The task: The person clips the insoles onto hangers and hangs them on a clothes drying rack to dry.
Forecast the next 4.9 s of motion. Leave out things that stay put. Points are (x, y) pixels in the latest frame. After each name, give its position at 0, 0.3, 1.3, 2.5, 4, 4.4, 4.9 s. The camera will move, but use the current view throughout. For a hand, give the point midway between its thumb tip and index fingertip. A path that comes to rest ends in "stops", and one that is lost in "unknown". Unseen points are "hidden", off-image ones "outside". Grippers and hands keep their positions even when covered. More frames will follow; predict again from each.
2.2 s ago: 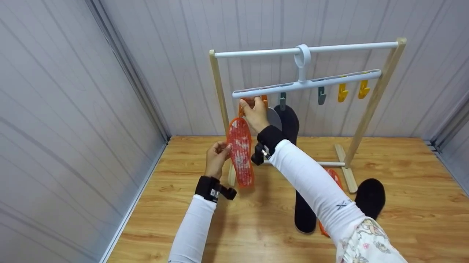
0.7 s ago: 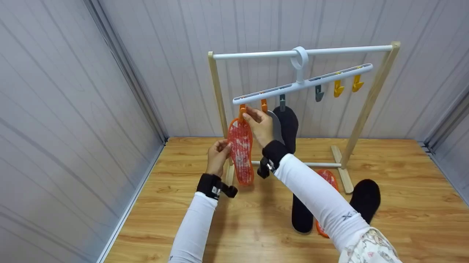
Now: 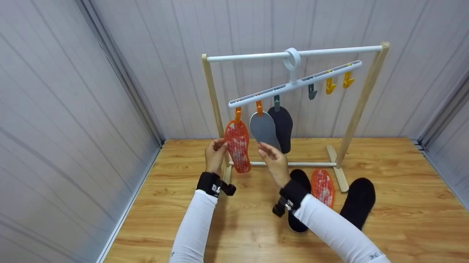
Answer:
black insole with white edge: (358, 204) (358, 204) (358, 204) (351, 205) (358, 206) (367, 199) (355, 211)
left hand: (223, 140) (215, 141) (220, 176) (231, 196) (238, 210) (240, 204) (257, 193)
right hand: (258, 145) (266, 156) (326, 177) (357, 198) (361, 200) (370, 195) (359, 202)

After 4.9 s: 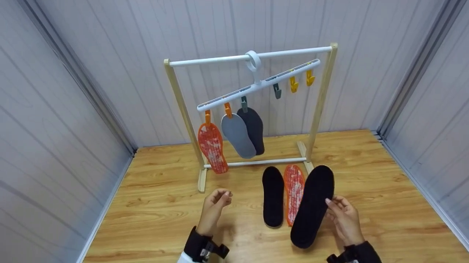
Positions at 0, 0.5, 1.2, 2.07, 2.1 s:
black insole with white edge: (313, 206) (295, 212) stops
left hand: (227, 191) (240, 168) (264, 124) (269, 98) (268, 98)
right hand: (326, 198) (307, 203) (307, 208) (305, 201) (305, 201)

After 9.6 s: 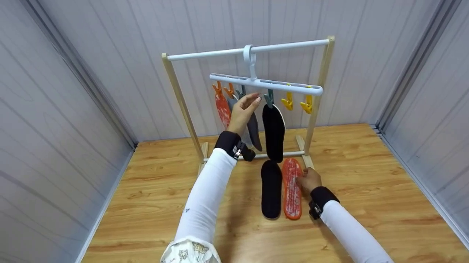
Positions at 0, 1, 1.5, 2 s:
orange patterned insole: (292, 188) (294, 188) (300, 183) (300, 182)
left hand: (256, 96) (253, 107) (268, 107) (279, 97)
right hand: (298, 173) (300, 173) (307, 169) (308, 168)

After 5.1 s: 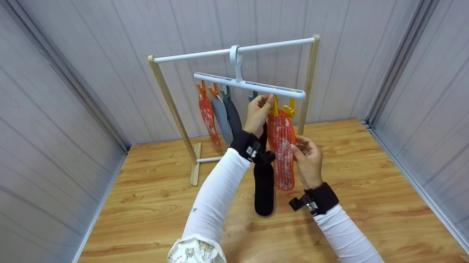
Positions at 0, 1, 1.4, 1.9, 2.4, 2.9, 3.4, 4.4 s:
orange patterned insole: (283, 150) (274, 145) (267, 145) stops
plain black insole: (264, 187) (264, 187) (264, 187) (264, 187) (264, 187) (263, 189) (263, 188) (275, 199)
left hand: (273, 95) (267, 99) (263, 101) (257, 100) (249, 105) (248, 113) (258, 120) (273, 118)
right hand: (290, 140) (285, 147) (282, 159) (276, 172) (273, 177) (271, 179) (270, 180) (285, 188)

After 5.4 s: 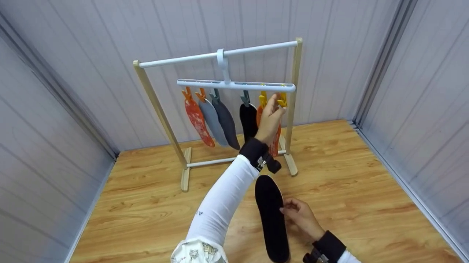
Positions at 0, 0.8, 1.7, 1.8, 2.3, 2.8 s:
plain black insole: (273, 218) (282, 201) (287, 170) (287, 168) (286, 164) (283, 160)
left hand: (278, 98) (280, 95) (275, 106) stops
right hand: (278, 206) (290, 192) (295, 166) (295, 164) (293, 159) (291, 156)

